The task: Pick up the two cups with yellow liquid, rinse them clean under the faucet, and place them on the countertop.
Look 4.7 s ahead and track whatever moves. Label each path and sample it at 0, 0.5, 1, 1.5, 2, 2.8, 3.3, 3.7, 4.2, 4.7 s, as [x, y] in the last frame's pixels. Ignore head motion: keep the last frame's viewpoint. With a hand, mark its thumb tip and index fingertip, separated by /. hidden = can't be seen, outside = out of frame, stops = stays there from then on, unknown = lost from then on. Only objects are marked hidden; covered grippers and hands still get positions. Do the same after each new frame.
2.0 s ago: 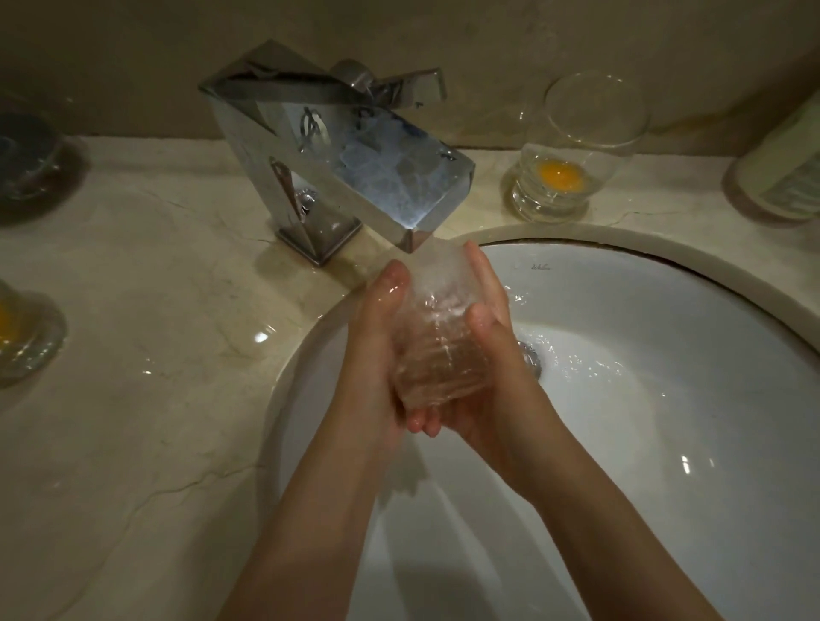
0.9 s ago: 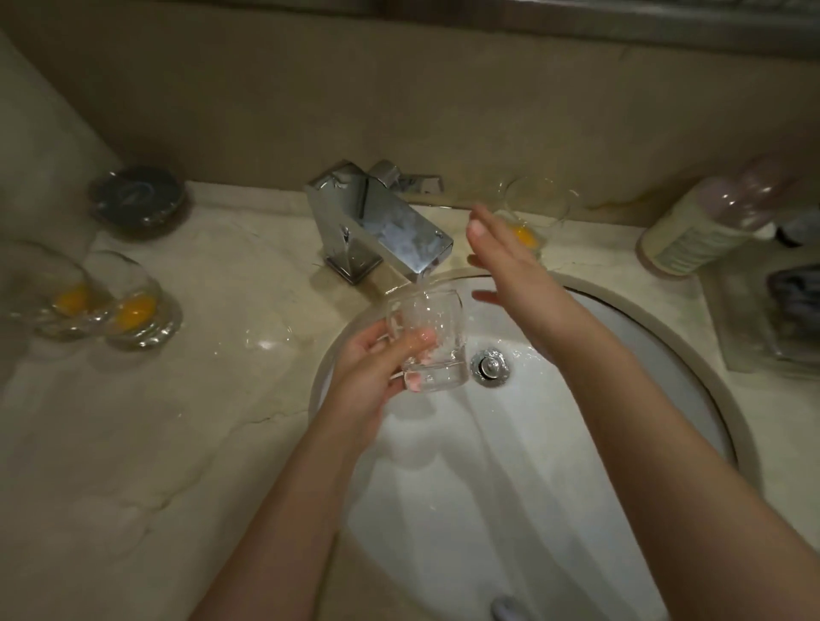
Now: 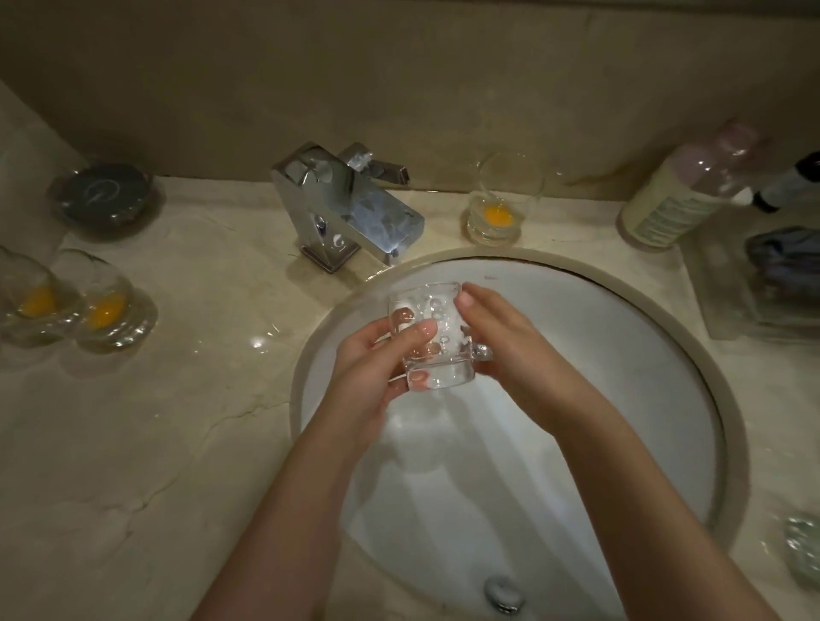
clear glass tumbler: [433, 335] [475, 387] [550, 316] [592, 220] [593, 207] [585, 209] stops
clear glass tumbler: [501, 200] [501, 200] [501, 200] [500, 199] [503, 198] [403, 290] [398, 288] [402, 279] [415, 286] [420, 285]
left hand: [437, 330]/[427, 316] [471, 339]/[465, 362] [562, 326]/[535, 281] [530, 241]/[464, 180] [539, 226]/[482, 175] [443, 320]/[393, 269] [441, 321]/[393, 267] [441, 314]/[396, 268] [434, 306]/[403, 260] [418, 264]/[431, 266]
right hand: [448, 291]/[447, 285] [476, 327]/[465, 369] [554, 313]/[568, 270] [559, 227]/[630, 193] [557, 221]/[621, 186] [398, 167]/[401, 154] [400, 156]/[381, 154] [431, 161]/[417, 163] [446, 260]/[417, 266] [438, 253]/[419, 270]

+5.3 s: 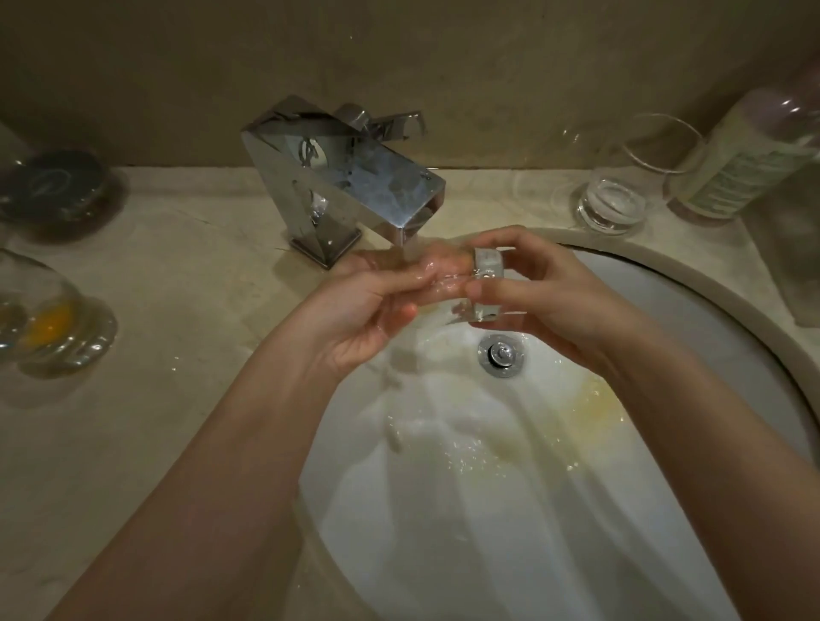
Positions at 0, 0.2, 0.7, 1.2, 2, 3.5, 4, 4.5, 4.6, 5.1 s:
clear glass tumbler: [451, 283] [459, 283] [456, 290] [456, 292] [454, 292] [459, 295] [456, 295] [454, 285] [456, 288] [425, 314]
left hand: [442, 267]/[456, 257] [451, 270]/[469, 251] [447, 274]/[466, 263] [456, 273]/[467, 261] [448, 270]/[461, 262] [446, 268]/[471, 263] [436, 265]/[457, 268] [437, 253]/[464, 262] [439, 262]/[462, 263] [421, 256]/[411, 272]
right hand: [466, 288]/[459, 254] [469, 258]/[454, 258] [459, 283]/[453, 259] [460, 259]/[446, 262] [461, 252]/[444, 277] [460, 288]/[445, 277] [453, 309]/[452, 267] [447, 291]/[452, 257] [453, 281]/[457, 255] [446, 300]/[439, 266]

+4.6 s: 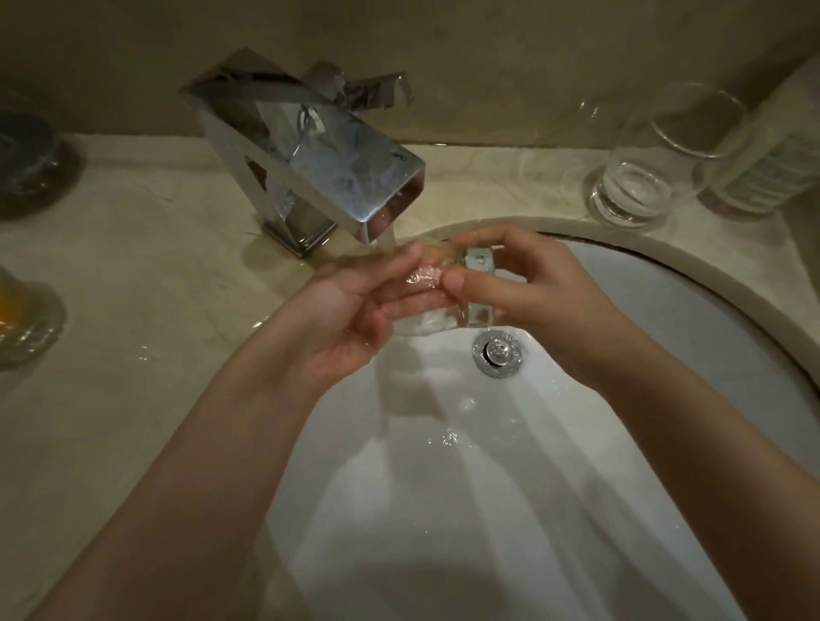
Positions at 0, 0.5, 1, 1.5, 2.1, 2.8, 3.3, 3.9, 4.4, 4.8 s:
clear glass tumbler: [442, 288] [406, 316] [389, 316] [391, 323] [401, 318] [407, 314] [402, 316] [409, 307] [404, 326] [385, 330]
left hand: [422, 257]/[450, 259] [399, 251]/[396, 264] [412, 253]/[398, 256] [424, 265]/[396, 258] [363, 246]/[408, 260] [391, 245]/[408, 250] [388, 250]/[412, 255] [426, 321]/[414, 290] [437, 346]/[405, 287] [420, 346]/[386, 290]
right hand: [438, 280]/[446, 249] [430, 302]/[424, 262] [377, 323]/[414, 231] [391, 321]/[419, 242] [415, 282]/[426, 216] [426, 276]/[429, 218] [404, 280]/[422, 209] [422, 290]/[451, 225] [448, 306]/[434, 279] [458, 69]/[460, 71]

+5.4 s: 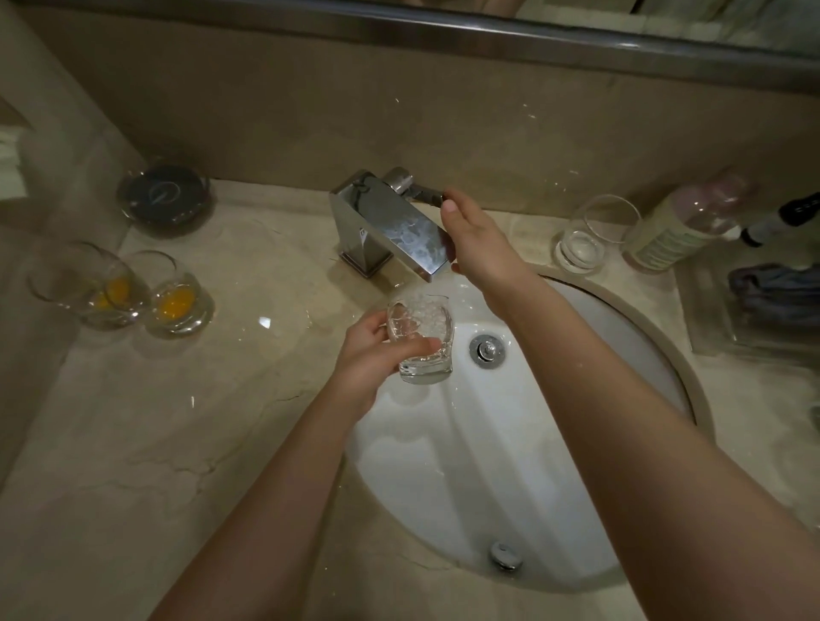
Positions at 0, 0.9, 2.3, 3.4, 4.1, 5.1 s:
clear glass tumbler: [594, 236] [594, 236] [593, 280] outside outside outside
clear glass tumbler: [422, 338] [474, 365] [514, 316] outside outside outside
left hand: [441, 351]/[422, 313] [488, 331]/[471, 347] [541, 350]/[488, 274] outside outside outside
right hand: [443, 202]/[439, 189] [481, 318]/[485, 338] [555, 282]/[612, 269] outside outside outside

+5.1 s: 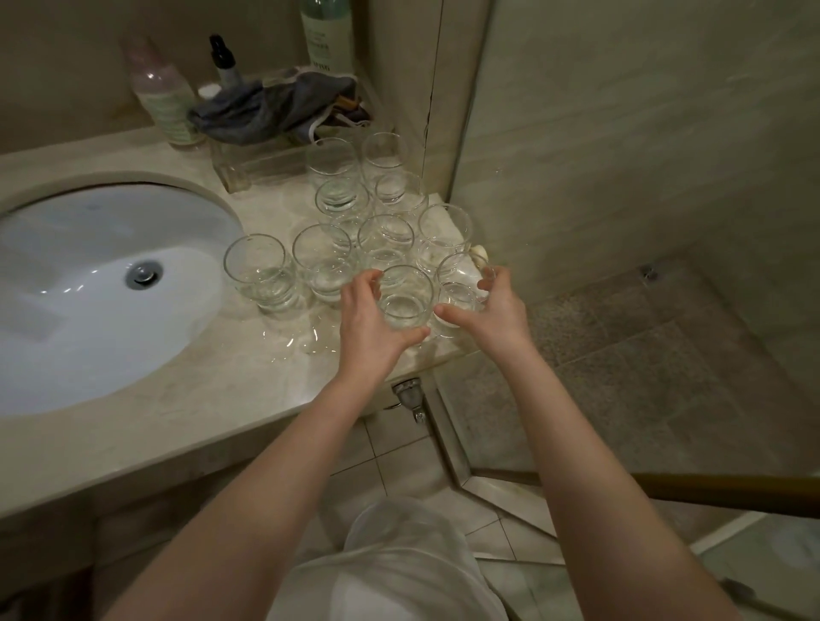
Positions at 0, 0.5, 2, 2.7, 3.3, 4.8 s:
clear glass tumbler: [460, 293] [416, 304] hidden hidden hidden hidden
clear glass tumbler: [404, 301] [376, 304] hidden hidden hidden hidden
left hand: [429, 330]/[378, 271] [273, 297]/[259, 265] outside outside outside outside
right hand: [435, 307]/[481, 271] [343, 266]/[355, 216] outside outside outside outside/[35, 100]

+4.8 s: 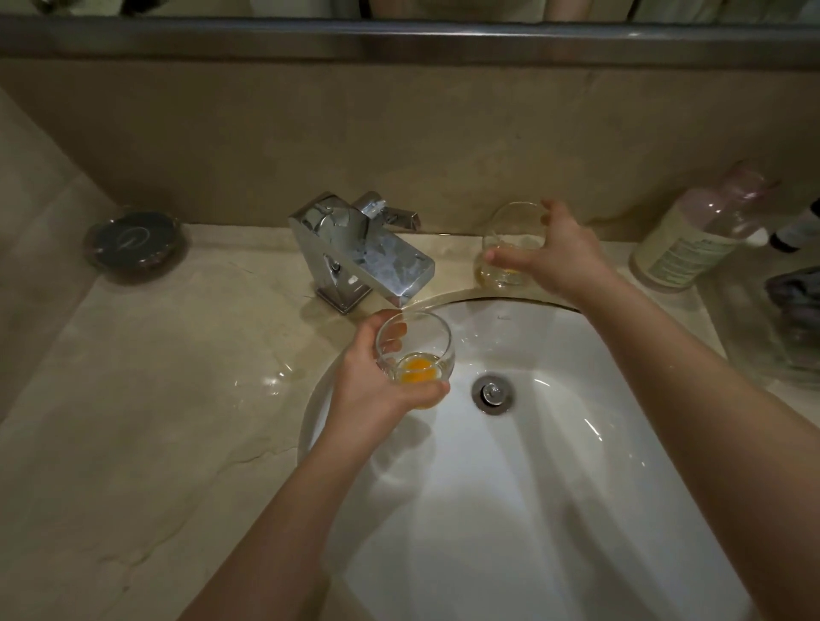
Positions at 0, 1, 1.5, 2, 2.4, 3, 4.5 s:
clear glass tumbler: [416, 356] [412, 340] [412, 338] [428, 337] [436, 340] [447, 344] [438, 342]
left hand: [455, 393]/[410, 316] [446, 374]/[409, 308] [444, 370]/[410, 308] [449, 354]/[424, 299] [451, 339]/[458, 333] [442, 335]/[461, 326] [435, 326]/[447, 322]
right hand: [483, 250]/[538, 201] [410, 206]/[393, 214] [442, 220]/[426, 223] [458, 317]/[423, 331] [447, 320]/[441, 317] [456, 345]/[452, 322] [445, 346]/[447, 324]

